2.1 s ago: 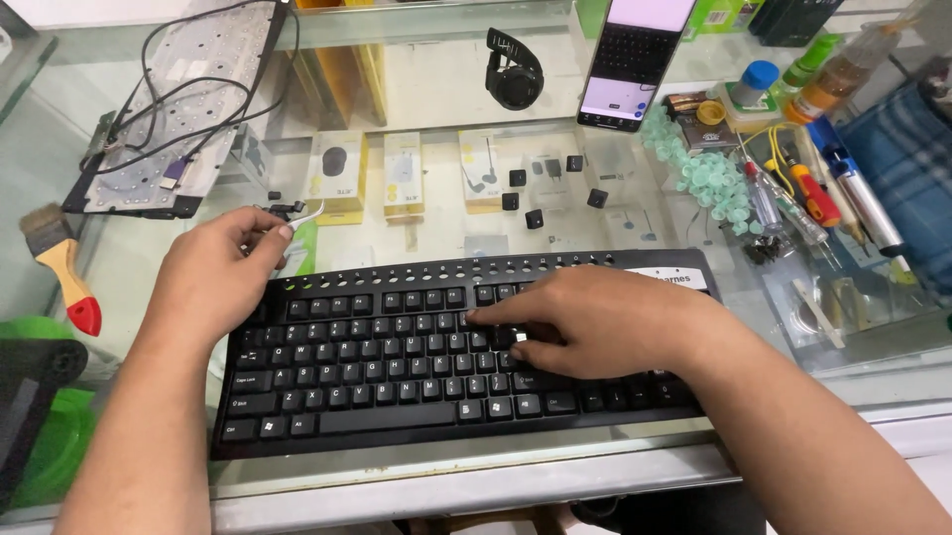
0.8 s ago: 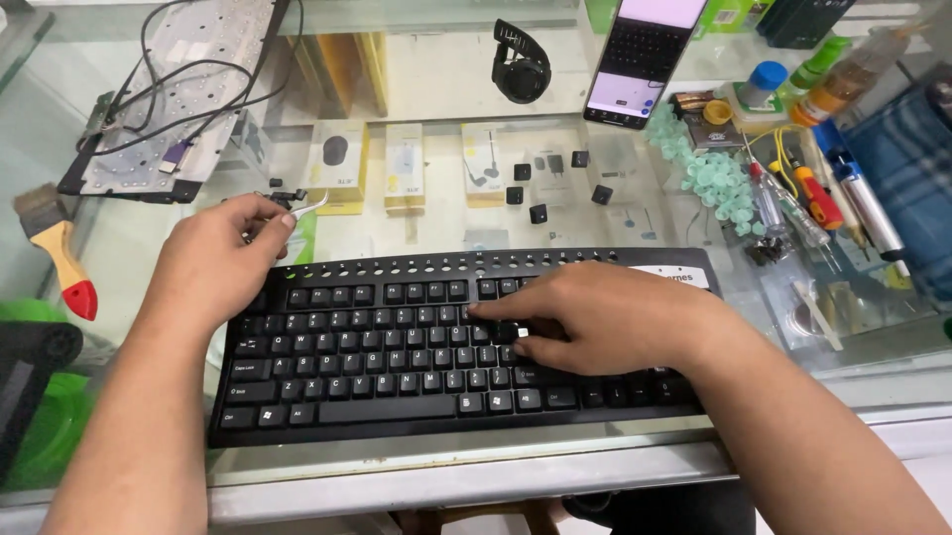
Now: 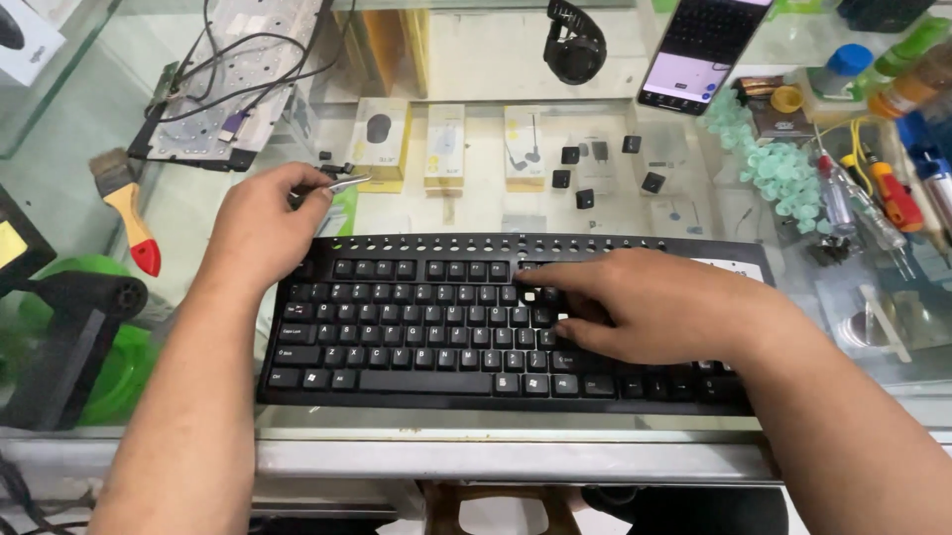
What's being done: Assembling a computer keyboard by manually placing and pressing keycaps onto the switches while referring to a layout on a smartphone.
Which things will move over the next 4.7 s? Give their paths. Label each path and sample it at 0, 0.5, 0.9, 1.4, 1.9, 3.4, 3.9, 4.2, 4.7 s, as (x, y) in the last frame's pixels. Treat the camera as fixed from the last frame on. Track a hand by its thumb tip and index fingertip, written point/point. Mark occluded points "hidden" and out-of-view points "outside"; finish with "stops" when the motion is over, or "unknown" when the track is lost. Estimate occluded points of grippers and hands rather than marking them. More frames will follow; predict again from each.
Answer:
metal tweezers: (344, 184) (347, 184) (347, 186) (347, 184) (349, 185) (346, 182) (347, 183) (309, 151) (319, 156)
left hand: (323, 195)/(331, 189) (326, 195)/(333, 189) (328, 196)/(336, 190) (328, 196)/(335, 190) (327, 197)/(336, 192) (324, 195)/(333, 189) (325, 195)/(333, 187) (292, 167)/(304, 159) (303, 172)/(309, 163)
right hand: (566, 328)/(515, 278) (590, 295)/(534, 287) (589, 300)/(533, 293) (593, 298)/(537, 288) (599, 294)/(541, 288) (654, 236)/(612, 240) (649, 231)/(612, 228) (658, 184)/(637, 172) (610, 200)/(590, 190)

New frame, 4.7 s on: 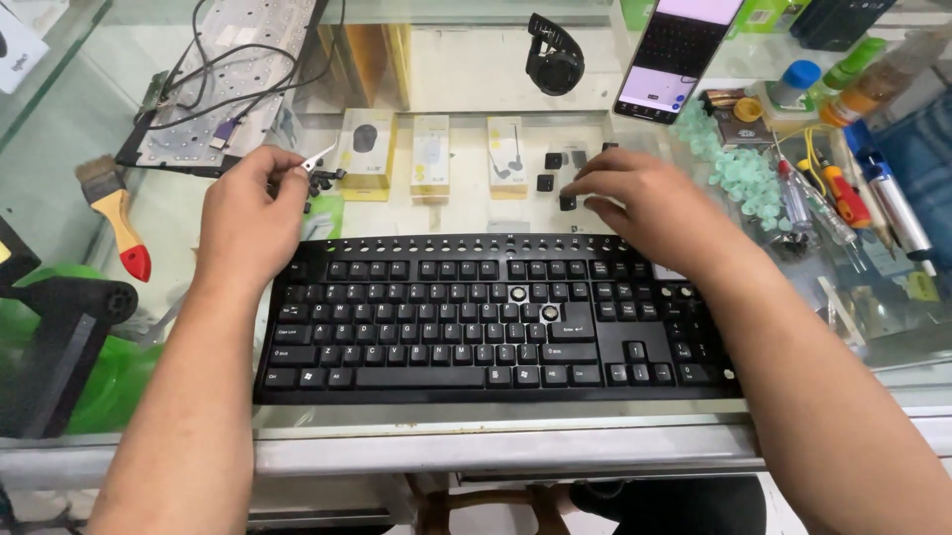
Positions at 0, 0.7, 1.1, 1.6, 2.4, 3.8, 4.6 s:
metal tweezers: (312, 162) (324, 170) (326, 173) (327, 175) (331, 178) (330, 179) (337, 186)
black keycap: (568, 201) (572, 209) (574, 210) (559, 234) (519, 281) (517, 290) (518, 290)
left hand: (296, 176)/(302, 169) (306, 185)/(313, 179) (311, 186)/(315, 179) (310, 186)/(316, 178) (309, 188)/(318, 180) (313, 189)/(323, 183) (319, 193)/(325, 187)
right hand: (591, 201)/(572, 192) (589, 211)/(570, 203) (584, 220)/(577, 207) (559, 243)/(550, 227) (530, 287)/(525, 277) (526, 304)/(523, 296) (533, 286)/(524, 289)

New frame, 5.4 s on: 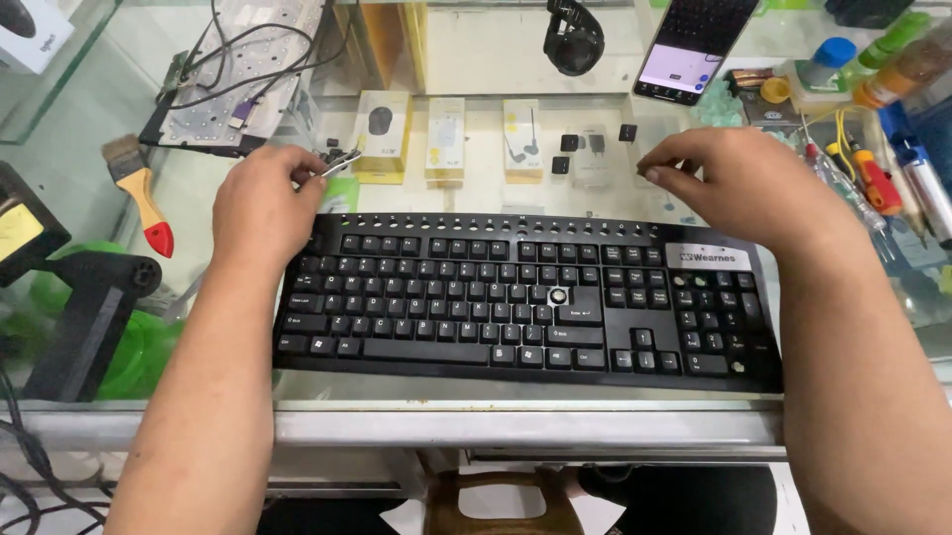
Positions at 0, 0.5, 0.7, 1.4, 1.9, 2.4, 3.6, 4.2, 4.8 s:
metal tweezers: (336, 166) (339, 162) (314, 144) (339, 166) (346, 175) stops
black keycap: (646, 169) (644, 171) (646, 169) (647, 168) (643, 171) (633, 177) (620, 183) stops
left hand: (316, 180)/(324, 170) (324, 179)/(329, 169) (304, 167)/(308, 158) (317, 183)/(323, 174) (322, 187)/(324, 174) (327, 185)/(329, 178) stops
right hand: (650, 172)/(642, 172) (646, 173)/(643, 174) (657, 167)/(652, 171) (665, 168)/(657, 155) (649, 183)/(643, 167) (651, 176)/(613, 159) (643, 184)/(621, 167) (626, 192)/(614, 178) (623, 191)/(612, 175)

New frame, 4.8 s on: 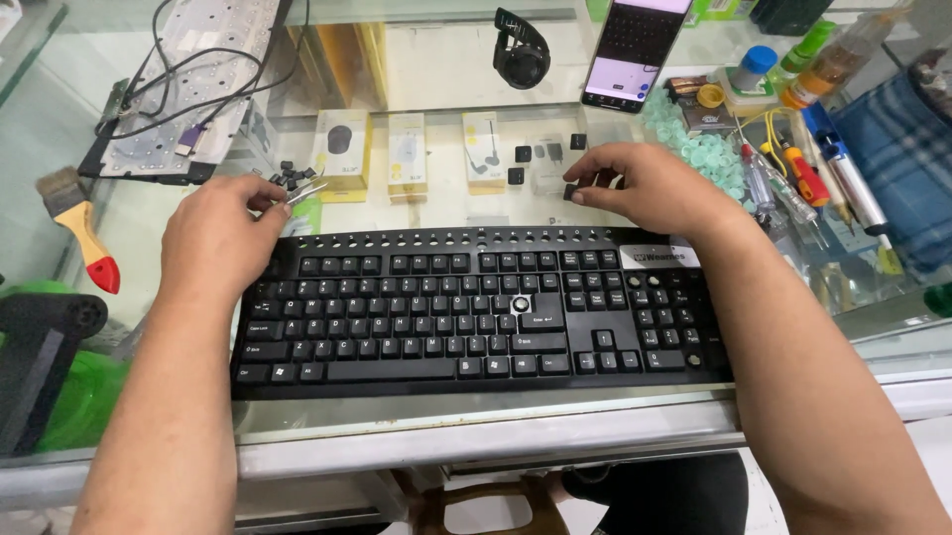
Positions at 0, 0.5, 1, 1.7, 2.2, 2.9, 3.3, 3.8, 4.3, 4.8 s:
metal tweezers: (302, 193) (301, 193) (302, 193) (303, 192) (298, 191) (298, 194) (298, 187) (284, 207) stops
black keycap: (577, 141) (577, 141) (577, 141) (625, 134) (518, 299) (529, 295) (531, 294) (535, 296) (525, 297) (525, 297)
left hand: (280, 210)/(283, 203) (279, 211)/(282, 201) (281, 212)/(284, 202) (284, 206)/(287, 199) (289, 207)/(284, 199) (288, 207)/(284, 198) (284, 202)/(278, 196) (209, 167)/(228, 170) (221, 164)/(229, 178) (217, 163)/(225, 168)
right hand: (576, 197)/(566, 182) (582, 206)/(565, 182) (608, 160)/(595, 125) (625, 150)/(623, 123) (522, 305)/(508, 290) (528, 300)/(526, 296) (542, 309)/(521, 304) (591, 317)/(537, 295) (738, 115)/(697, 107) (655, 157)/(637, 138)

